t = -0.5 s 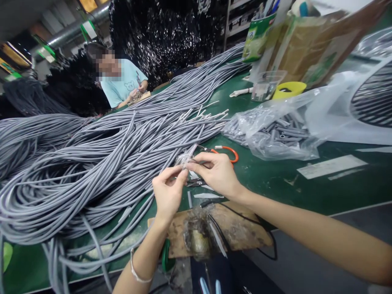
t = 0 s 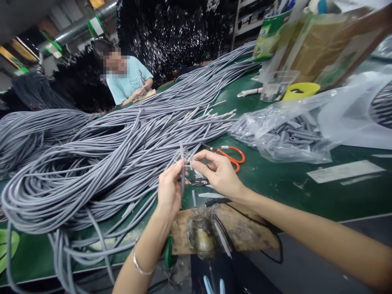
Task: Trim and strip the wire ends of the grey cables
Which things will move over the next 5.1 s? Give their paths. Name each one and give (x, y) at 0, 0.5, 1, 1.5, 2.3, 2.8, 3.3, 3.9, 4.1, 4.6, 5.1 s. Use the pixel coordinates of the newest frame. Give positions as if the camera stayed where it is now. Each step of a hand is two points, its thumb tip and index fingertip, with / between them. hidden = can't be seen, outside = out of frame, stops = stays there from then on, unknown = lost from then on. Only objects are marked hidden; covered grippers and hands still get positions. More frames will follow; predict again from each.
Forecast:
grey cable: (183, 169) (180, 170) (186, 167) (192, 162) (193, 163) (191, 163) (195, 162) (192, 168) (192, 166) (192, 160) (179, 158)
thin dark pick tool: (207, 148) (206, 148) (212, 148) (217, 146) (222, 151) (217, 153) (212, 155) (206, 161) (207, 158) (211, 149) hidden
left hand: (184, 162)/(184, 163) (178, 159)/(179, 165) (189, 165)/(177, 169) (196, 167)/(184, 155) (197, 166)/(179, 162) (192, 166)/(186, 165) (194, 166)/(187, 167) (181, 166)/(180, 170) (177, 168)/(178, 172) (198, 165)/(194, 158) (179, 160)/(182, 161)
right hand: (191, 163)/(192, 165) (188, 159)/(195, 166) (199, 148)/(204, 155) (199, 149)/(201, 158) (197, 163)/(199, 146) (196, 154)/(201, 149) (191, 164)/(196, 167) (194, 161)/(197, 166) (195, 158)/(200, 164) (195, 152)/(202, 160) (214, 142)/(214, 148)

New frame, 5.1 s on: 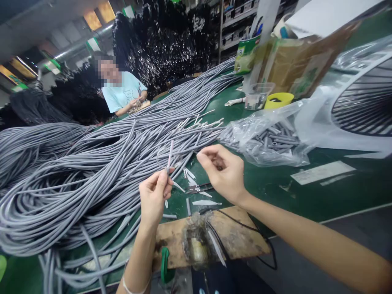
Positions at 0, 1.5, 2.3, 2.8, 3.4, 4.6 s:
grey cable: (168, 169) (178, 180) (177, 181) (165, 173) (174, 180) (175, 188)
thin dark pick tool: hidden (203, 144) (191, 219) (206, 178) (197, 174) hidden
left hand: (167, 171)/(172, 172) (180, 183)/(164, 196) (177, 173)/(183, 183) (164, 171)/(167, 175) (174, 174)/(180, 181) (175, 186)/(173, 203)
right hand: (198, 153)/(199, 157) (196, 149)/(189, 152) (186, 199)/(186, 208) (190, 177)/(190, 186) (184, 179)/(176, 178) (191, 164)/(186, 167)

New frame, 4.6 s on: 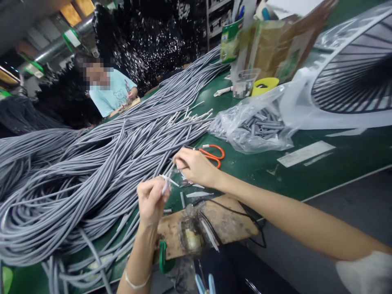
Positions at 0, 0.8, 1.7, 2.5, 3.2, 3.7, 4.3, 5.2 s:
grey cable: (165, 185) (165, 183) (169, 178) (170, 181) (161, 175) (174, 176) stops
thin dark pick tool: hidden (186, 195) hidden hidden hidden hidden hidden (189, 169)
left hand: (161, 183)/(163, 200) (161, 177)/(163, 188) (141, 172)/(151, 171) (121, 170)/(117, 164) (157, 170)/(165, 169) (174, 177)/(179, 178) (171, 176)/(177, 179) (167, 178)/(173, 177)
right hand: (181, 159)/(176, 163) (169, 189)/(166, 193) (173, 183)/(184, 186) (175, 184)/(186, 187) (168, 219)/(187, 210) (169, 170)/(181, 176) (174, 171)/(182, 181) (170, 171)/(187, 177)

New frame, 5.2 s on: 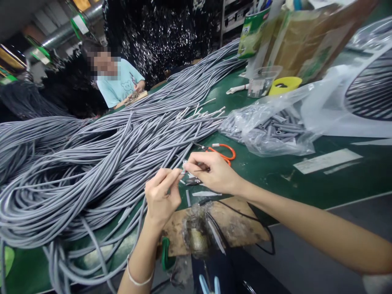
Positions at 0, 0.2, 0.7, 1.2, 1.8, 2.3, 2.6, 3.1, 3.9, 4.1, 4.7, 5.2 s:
grey cable: (183, 171) (183, 172) (182, 168) (188, 177) (188, 178) (175, 168) (153, 161) (160, 165) (172, 169) (173, 170) (181, 169) (175, 166)
black thread snips: (192, 181) (192, 181) (192, 181) (192, 181) (192, 181) (192, 181) (192, 176) (191, 170) (184, 166) (184, 168) (198, 162) (194, 168)
left hand: (177, 174)/(184, 173) (177, 174)/(184, 175) (182, 173)/(186, 173) (189, 178)/(192, 180) (189, 181)/(191, 179) (175, 170)/(178, 168) (155, 164)/(157, 160) (163, 165)/(164, 168) (176, 169)/(177, 175) (177, 170)/(178, 177) (187, 174)/(184, 171) (176, 166)/(180, 166)
right hand: (182, 167)/(198, 174) (180, 163)/(192, 172) (180, 165)/(187, 170) (184, 161)/(192, 165) (190, 157)/(196, 162) (187, 170)/(191, 180) (184, 192)/(190, 195) (197, 172)/(196, 175) (178, 168)/(187, 166) (178, 169)/(186, 167) (178, 162)/(196, 172) (178, 168)/(181, 177)

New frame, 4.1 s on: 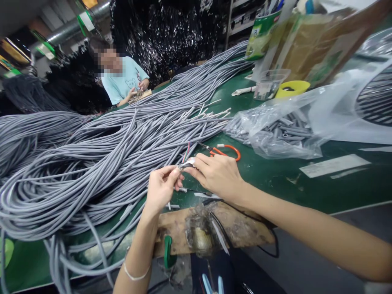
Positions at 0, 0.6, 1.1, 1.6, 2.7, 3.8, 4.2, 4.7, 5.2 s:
grey cable: (179, 167) (187, 166) (182, 164) hidden (180, 166) (181, 171) outside hidden hidden
orange-handled scissors: (223, 152) (223, 152) (223, 152) (223, 152) (206, 170) (207, 157) (205, 165) (219, 165) (240, 166)
black thread snips: (190, 166) (205, 160) (201, 167) (201, 166) (200, 190) stops
left hand: (184, 168)/(184, 175) (193, 172)/(189, 169) (184, 163)/(187, 164) unknown
right hand: (185, 166)/(192, 166) (186, 159)/(203, 170) (185, 166)/(188, 174) (192, 174)/(190, 170) (191, 171)/(200, 166) (193, 152)/(209, 158) (204, 161)/(207, 160) (199, 171)/(196, 174) (195, 180)/(194, 184)

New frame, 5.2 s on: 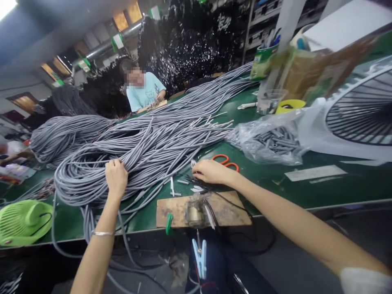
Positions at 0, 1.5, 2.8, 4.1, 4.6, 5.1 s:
grey cable: (116, 166) (174, 168) (194, 159) (188, 158) (190, 159) (186, 159)
thin dark pick tool: hidden hidden (215, 153) (204, 163) stops
left hand: (125, 164)/(125, 163) (177, 174)/(175, 166) (193, 163)/(196, 162) (188, 159)/(190, 157) (191, 161)/(193, 157) (186, 161)/(187, 159)
right hand: (196, 174)/(196, 178) (189, 169)/(192, 168) (191, 151)/(196, 159) (192, 157)/(195, 168) stops

